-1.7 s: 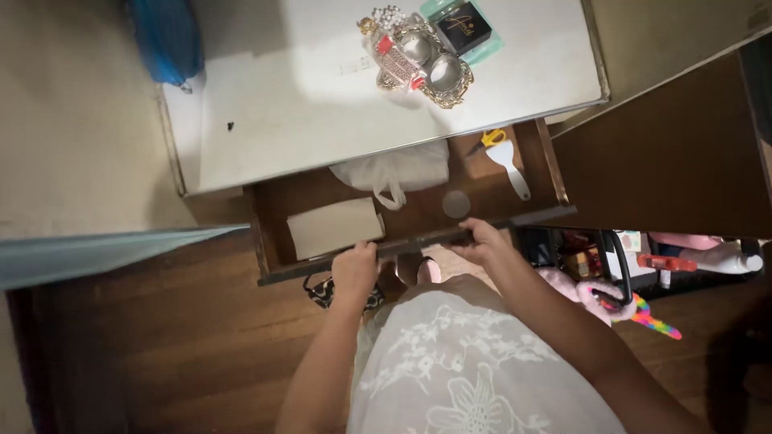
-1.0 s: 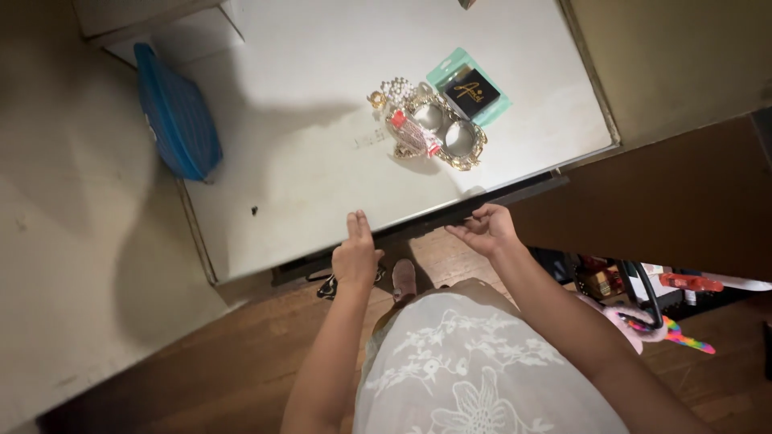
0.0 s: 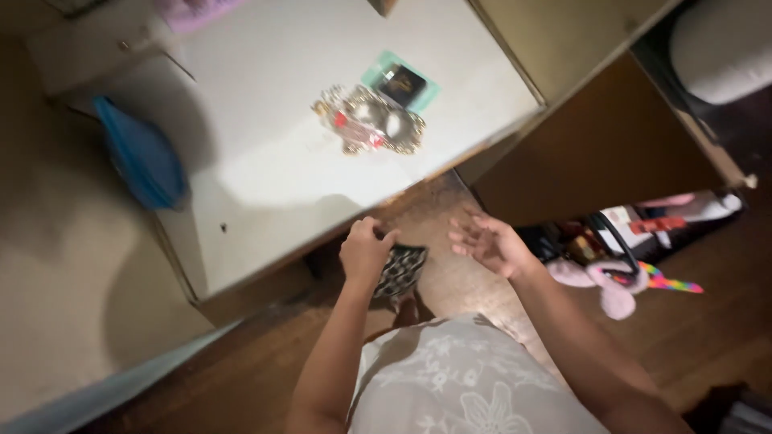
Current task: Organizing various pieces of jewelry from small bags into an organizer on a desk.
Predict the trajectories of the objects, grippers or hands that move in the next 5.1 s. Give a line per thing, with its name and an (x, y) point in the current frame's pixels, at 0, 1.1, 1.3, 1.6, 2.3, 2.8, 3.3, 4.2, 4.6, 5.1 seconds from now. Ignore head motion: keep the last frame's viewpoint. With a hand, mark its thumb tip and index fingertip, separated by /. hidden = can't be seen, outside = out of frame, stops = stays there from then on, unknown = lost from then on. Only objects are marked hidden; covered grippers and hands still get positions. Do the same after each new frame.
black patterned wristlet purse: (399, 269) (446, 198) (485, 182) (561, 163) (671, 174) (747, 187) outside (718, 112) (704, 116) (553, 150)
left hand: (397, 232)/(377, 230) (457, 201)/(448, 196) (503, 176)/(489, 175) (568, 137)/(545, 144) (626, 114)/(603, 117) (723, 167)/(770, 144) outside (732, 107)/(706, 101) (763, 155)/(741, 149) (517, 115)/(508, 113)
right hand: (477, 219)/(462, 208) (450, 235)/(445, 192) (479, 197)/(483, 174) (553, 165)/(569, 151) (722, 192)/(725, 183) outside outside (657, 155)/(758, 98) (679, 156)/(687, 133) (571, 167)/(570, 147)

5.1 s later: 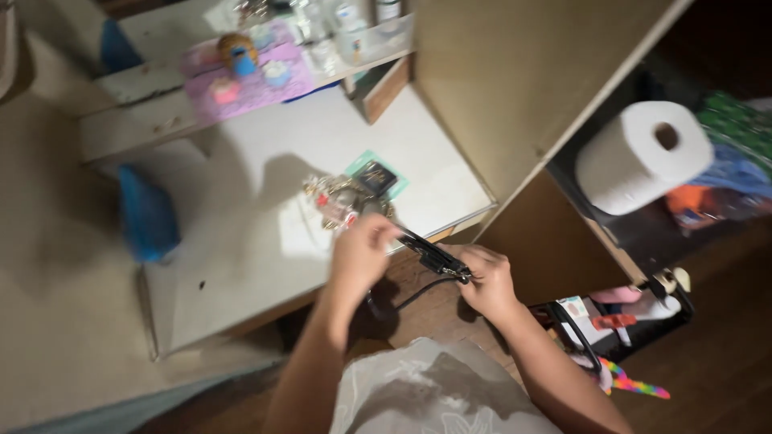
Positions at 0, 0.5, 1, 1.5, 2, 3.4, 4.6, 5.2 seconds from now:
black patterned wristlet purse: (432, 254) (343, 252) (326, 259) (321, 267) (304, 273) (298, 258) (318, 262) (297, 245)
clear jewelry packet with red ends: (333, 210) (333, 210) (333, 210) (333, 210) (333, 210) (315, 278) (328, 280) hidden
left hand: (396, 229)/(392, 227) (295, 241)/(294, 243) (301, 266)/(294, 250) (294, 270)/(294, 262) (282, 280)/(291, 263) (288, 284)/(289, 265) (296, 290)/(301, 277) (294, 279)/(299, 260)
right hand: (452, 267)/(444, 251) (363, 260)/(364, 237) (338, 282)/(347, 242) (355, 267)/(358, 252) (321, 284)/(325, 270) (323, 276)/(331, 268) (342, 273)/(342, 266) (305, 259)/(301, 248)

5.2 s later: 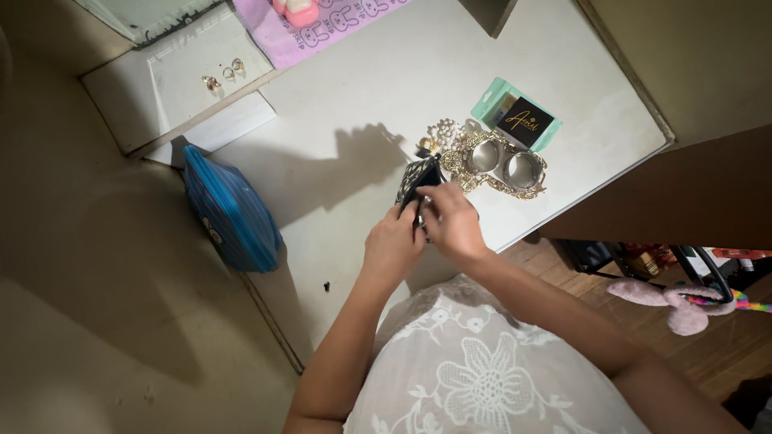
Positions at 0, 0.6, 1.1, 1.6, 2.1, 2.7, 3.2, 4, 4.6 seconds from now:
black patterned wristlet purse: (417, 184) (413, 191) (408, 186) (404, 201) (401, 206) (388, 203) (384, 185) (494, 126) (457, 164)
small gold jewelry piece: (426, 146) (426, 146) (426, 146) (426, 146) (426, 146) (435, 142) (443, 139) hidden hidden
left hand: (417, 228)/(415, 201) (400, 216)/(400, 206) (417, 203)/(395, 212) (375, 222)/(379, 214) (386, 226)/(379, 222) (379, 224)/(372, 206) (365, 212)/(366, 190) (475, 162)/(475, 141) (454, 171)/(412, 89)
right hand: (432, 205)/(427, 190) (433, 252)/(407, 215) (440, 226)/(420, 196) (422, 222)/(419, 210) (455, 158)/(449, 149) (428, 157)/(422, 150) (455, 140)/(450, 130) (506, 145)/(502, 151) (491, 164)/(495, 177)

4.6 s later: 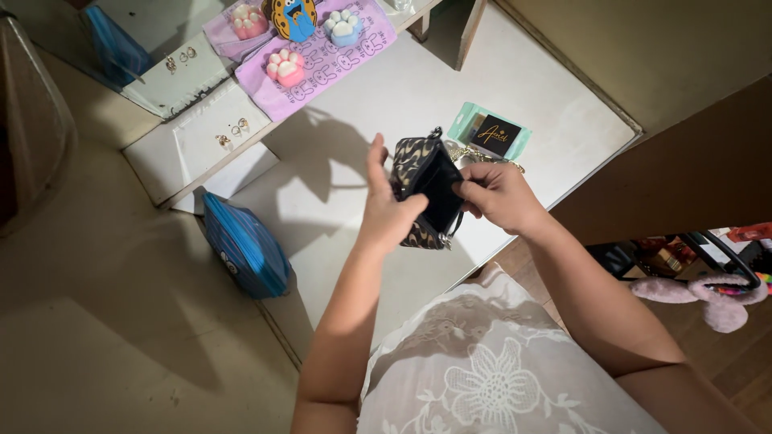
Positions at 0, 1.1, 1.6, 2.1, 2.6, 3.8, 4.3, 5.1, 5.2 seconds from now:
black patterned wristlet purse: (426, 190) (413, 199) (406, 209) (385, 224) (388, 231) (396, 202) (407, 202) (386, 198) (388, 205)
small gold jewelry piece: hidden (450, 194) (409, 219) (390, 228) hidden hidden hidden hidden hidden
white pearl bracelet: (425, 159) (425, 159) (425, 159) (425, 159) hidden (427, 194) (440, 181) (397, 194) (395, 202)
left hand: (422, 197)/(375, 134) (414, 204)/(378, 158) (405, 213)/(374, 172) (388, 233)/(350, 194) (390, 235)/(359, 198) (378, 203)/(354, 158) (396, 195)/(368, 158) (374, 190)/(366, 161) (373, 195)/(373, 169)
right hand: (458, 187)/(463, 198) (476, 191)/(448, 170) (487, 178)/(468, 161) (460, 219)/(454, 211) (431, 173)/(415, 147) (421, 206)/(438, 187) (423, 174)/(434, 175) (485, 173)/(479, 163) (492, 178)/(490, 170)

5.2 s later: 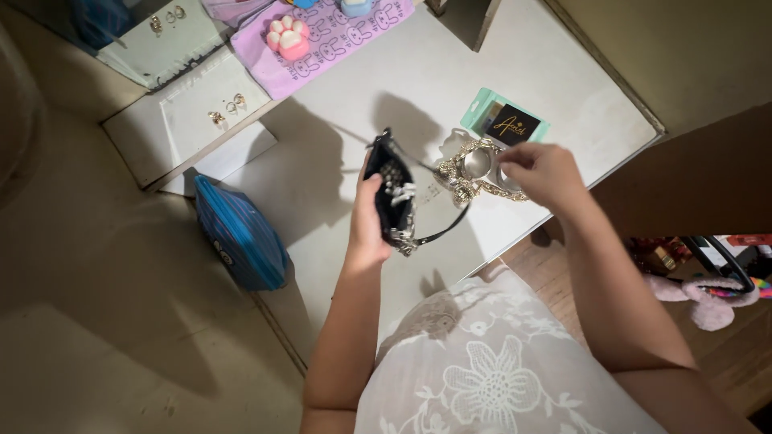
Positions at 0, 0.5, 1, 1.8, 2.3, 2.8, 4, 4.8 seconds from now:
black patterned wristlet purse: (391, 193) (409, 213) (423, 210) (414, 217) (412, 224) (410, 221) (420, 198) (418, 202)
chunky gold chain necklace: (466, 182) (466, 182) (466, 182) (466, 182) (461, 180) (476, 157) (470, 125) (427, 175)
left hand: (376, 182)/(375, 154) (397, 204)/(387, 175) (429, 221)/(405, 180) (403, 214)/(389, 182) (398, 216)/(389, 189) (395, 215)/(389, 189) (415, 195)/(400, 168) (414, 198)/(391, 165)
right hand: (501, 169)/(499, 160) (465, 199)/(464, 193) (431, 231)/(426, 211) (460, 209)/(457, 200) (475, 200)/(476, 191) (498, 150)/(497, 148) (560, 113)/(544, 126) (470, 168)/(460, 170)

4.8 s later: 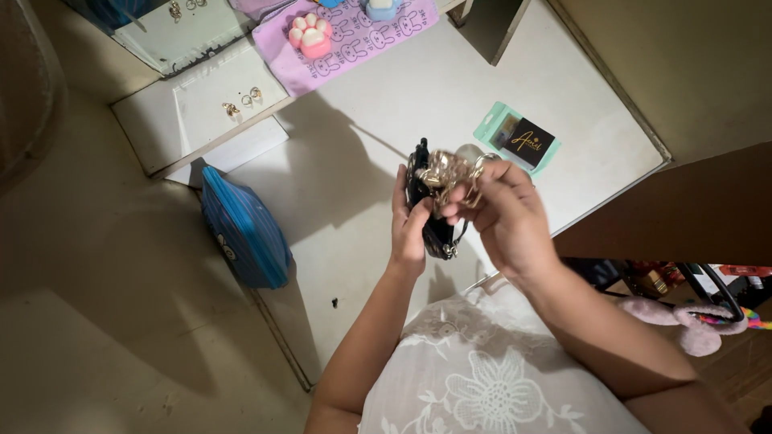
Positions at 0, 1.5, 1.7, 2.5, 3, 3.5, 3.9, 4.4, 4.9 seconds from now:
black patterned wristlet purse: (429, 207) (418, 211) (417, 210) (425, 213) (399, 204) (367, 200) (363, 194) (359, 208) (359, 208)
chunky gold chain necklace: (449, 178) (450, 213) (442, 213) (464, 193) (569, 121) (497, 160) (479, 169) (455, 182) (483, 176)
blue striped zip pouch: (246, 229) (246, 229) (246, 229) (246, 229) (246, 229) (246, 229) (246, 229) (221, 241) (433, 256)
left hand: (426, 203)/(404, 169) (434, 215)/(393, 174) (426, 211)/(387, 175) (432, 211)/(394, 182) (409, 202)/(372, 176) (391, 196)/(350, 172) (390, 210)/(348, 183) (226, 260)/(213, 266) (401, 291)/(389, 278)
right hand: (488, 176)/(478, 178) (471, 211)/(447, 188) (475, 206)/(458, 170) (474, 193)/(478, 170) (599, 119)/(616, 78) (512, 158)/(519, 136) (481, 171)/(491, 151) (452, 189)/(452, 172) (458, 268)/(453, 215)

